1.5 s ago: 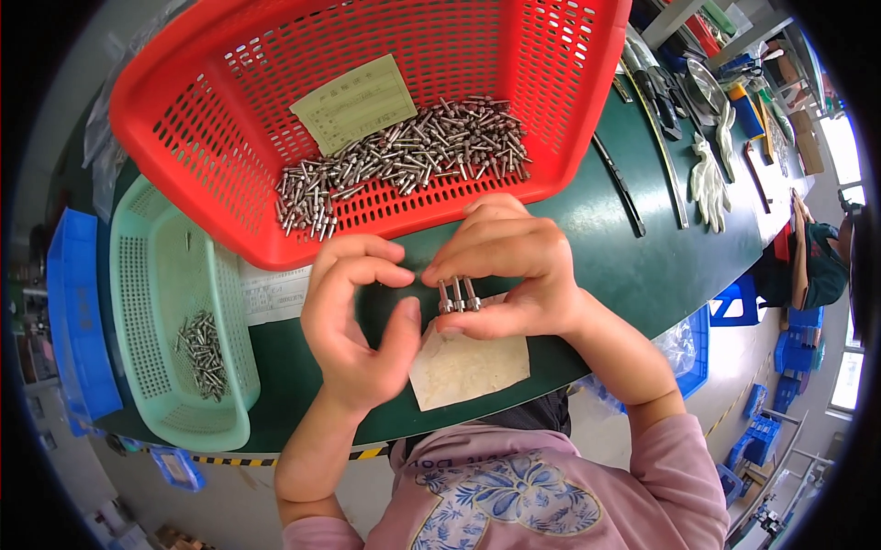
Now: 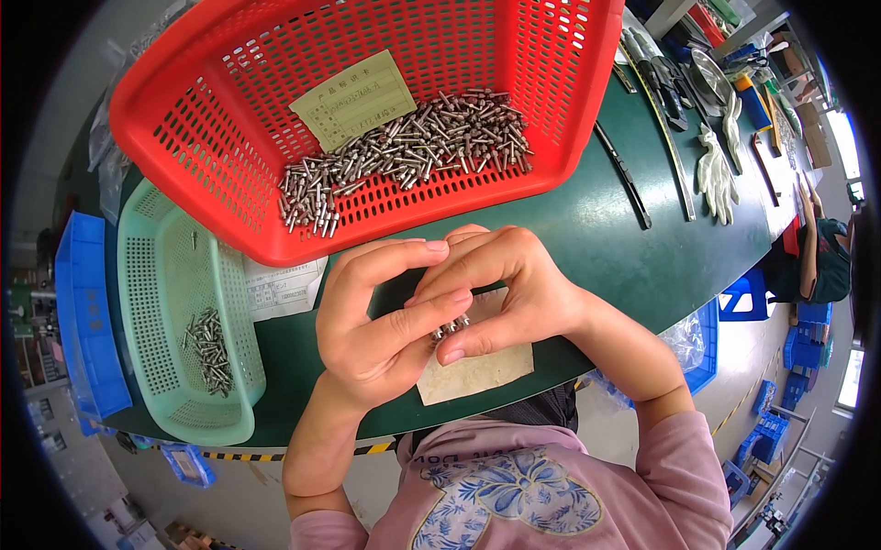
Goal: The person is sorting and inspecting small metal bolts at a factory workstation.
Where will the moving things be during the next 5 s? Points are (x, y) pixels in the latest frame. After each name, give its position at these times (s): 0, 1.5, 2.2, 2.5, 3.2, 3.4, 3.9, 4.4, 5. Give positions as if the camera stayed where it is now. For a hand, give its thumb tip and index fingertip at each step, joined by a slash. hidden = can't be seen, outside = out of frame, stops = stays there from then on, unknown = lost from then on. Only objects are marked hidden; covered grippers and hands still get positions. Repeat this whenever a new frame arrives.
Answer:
small bunch of steel bolts: (450, 327) (449, 305) (451, 309) (455, 321) (472, 339) (474, 337) (184, 345) hidden hidden
right hand: (440, 362)/(427, 314) (444, 320)/(427, 263) (444, 313)/(427, 259) (450, 300)/(437, 242) (442, 286)/(440, 232) (445, 285)/(443, 231) (468, 224)/(461, 188) (460, 233)/(452, 220) (453, 248)/(444, 228)

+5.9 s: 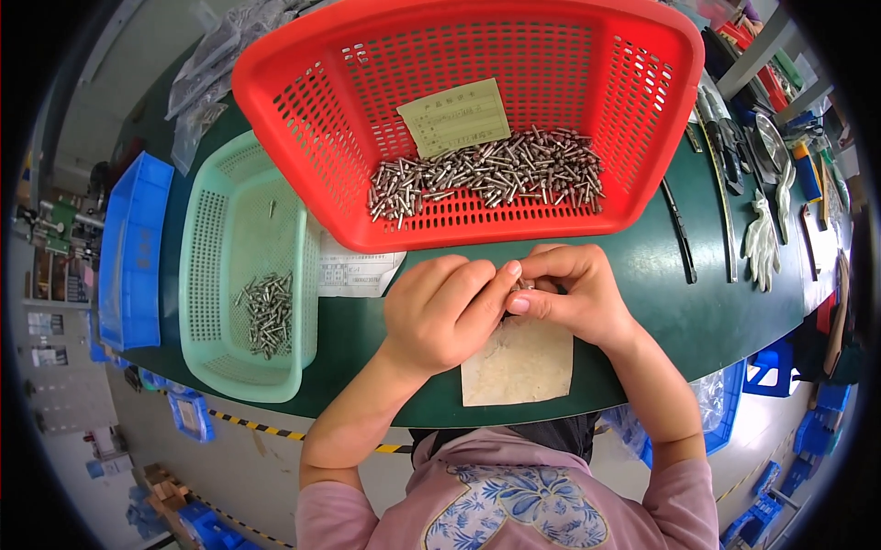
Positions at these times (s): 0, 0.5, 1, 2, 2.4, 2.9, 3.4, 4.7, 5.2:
small bunch of steel bolts: (522, 286) (511, 283) (500, 283) (509, 288) (503, 289) (491, 282) (513, 302) (509, 340) (510, 339)
left hand: (502, 282)/(510, 264) (403, 207)/(388, 204) (405, 188)/(396, 195) (487, 278)/(491, 290) (496, 287)/(504, 296) (489, 284)/(498, 286) (494, 296)/(510, 303) (510, 338)/(532, 310) (511, 338)/(533, 307)
right hand: (506, 304)/(501, 285) (499, 304)/(500, 261) (494, 301)/(495, 263) (508, 302)/(506, 261) (503, 307)/(498, 265) (504, 319)/(489, 250) (496, 313)/(487, 270) (488, 370)/(481, 327) unknown

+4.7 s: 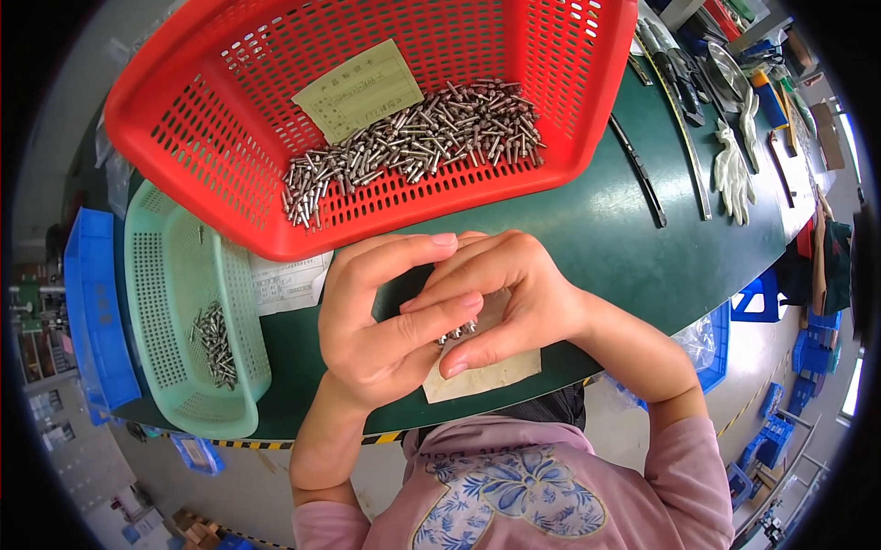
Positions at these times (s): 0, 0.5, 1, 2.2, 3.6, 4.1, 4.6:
small bunch of steel bolts: (458, 331) (459, 331) (459, 331) (426, 294) (465, 312) (468, 308) (459, 311)
left hand: (461, 328)/(476, 296) (463, 327)/(478, 292) (463, 330)/(478, 292) (452, 311)/(458, 279) (429, 298)/(454, 243) (426, 317)/(469, 294) (461, 328)/(488, 313)

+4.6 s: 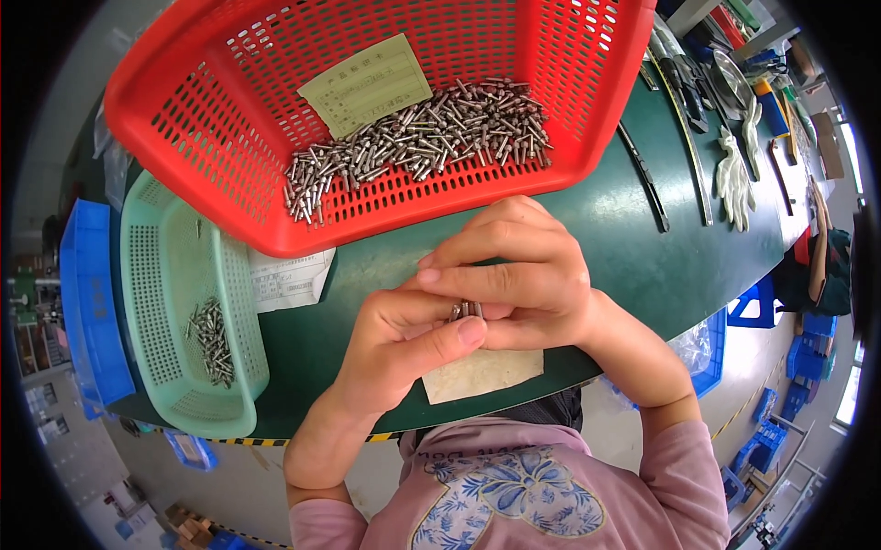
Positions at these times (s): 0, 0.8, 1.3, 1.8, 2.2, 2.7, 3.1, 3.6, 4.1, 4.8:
small bunch of steel bolts: (465, 311) (466, 312) (474, 326) (489, 333) (491, 333) (492, 333) (492, 330) (482, 329) (343, 321) hidden
left hand: (467, 328)/(493, 313) (468, 329)/(495, 306) (473, 321)/(496, 287) (464, 301)/(504, 287) (467, 301)/(503, 286) (466, 303)/(502, 285) (458, 302)/(503, 279) (470, 321)/(504, 286) (328, 304)/(326, 270) (299, 209)/(304, 183)
right hand: (450, 328)/(431, 276) (450, 325)/(431, 259) (460, 295)/(439, 221) (460, 281)/(441, 214) (463, 278)/(437, 217) (463, 281)/(437, 221) (460, 279)/(434, 220) (455, 295)/(441, 217) (471, 273)/(457, 205) (457, 269)/(437, 222)

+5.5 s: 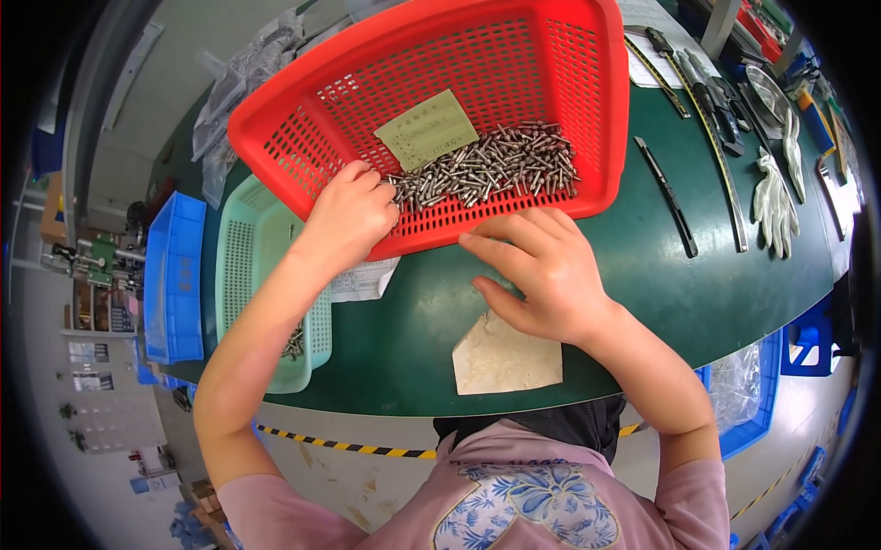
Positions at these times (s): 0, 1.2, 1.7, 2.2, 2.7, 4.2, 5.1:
small bunch of steel bolts: hidden (449, 230) (470, 254) (492, 292) (499, 293) (489, 297) (490, 298)
left hand: (377, 216)/(375, 214) (447, 220)/(444, 214) (451, 248)/(461, 239) (486, 295)/(487, 295) (493, 297)/(497, 302) (488, 320)/(478, 297) (477, 293)/(496, 303)
right hand: (490, 283)/(474, 245) (481, 282)/(482, 251) (497, 270)/(502, 259) (489, 303)/(472, 257) (494, 305)/(482, 265) (484, 327)/(469, 299) (481, 313)/(472, 265)

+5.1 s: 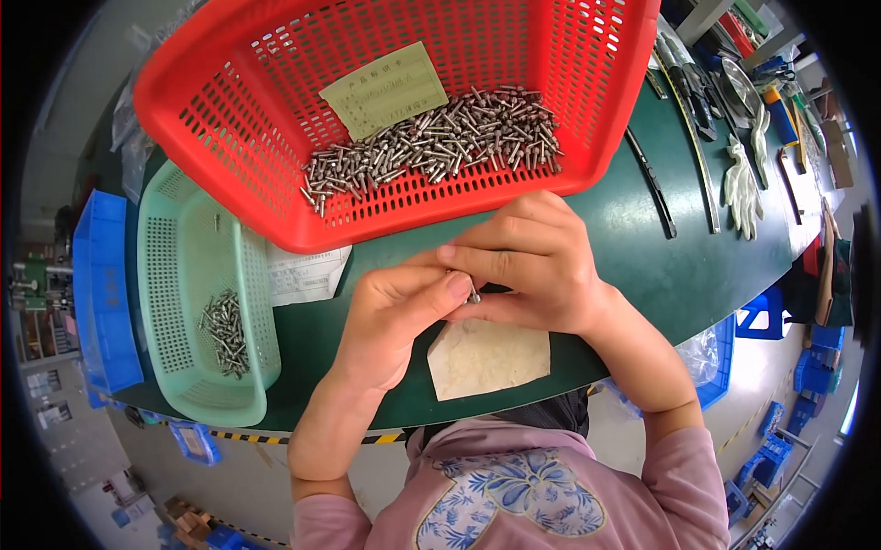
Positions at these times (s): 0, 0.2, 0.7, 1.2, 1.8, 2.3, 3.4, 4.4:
small bunch of steel bolts: (469, 291) (474, 299) (472, 292) (474, 321) (471, 320) (471, 321) (474, 324) (478, 304)
left hand: (455, 286)/(476, 297) (461, 283)/(482, 292) (433, 266)/(482, 287) (460, 305)/(487, 276) (455, 315)/(484, 284) (456, 318)/(485, 284) (456, 317)/(486, 286) (429, 296)/(454, 274)
right hand: (458, 308)/(450, 256) (464, 314)/(445, 258) (460, 311)/(454, 260) (461, 351)/(448, 305) (458, 349)/(445, 304) (458, 347)/(445, 302) (464, 353)/(448, 308) (462, 308)/(459, 264)

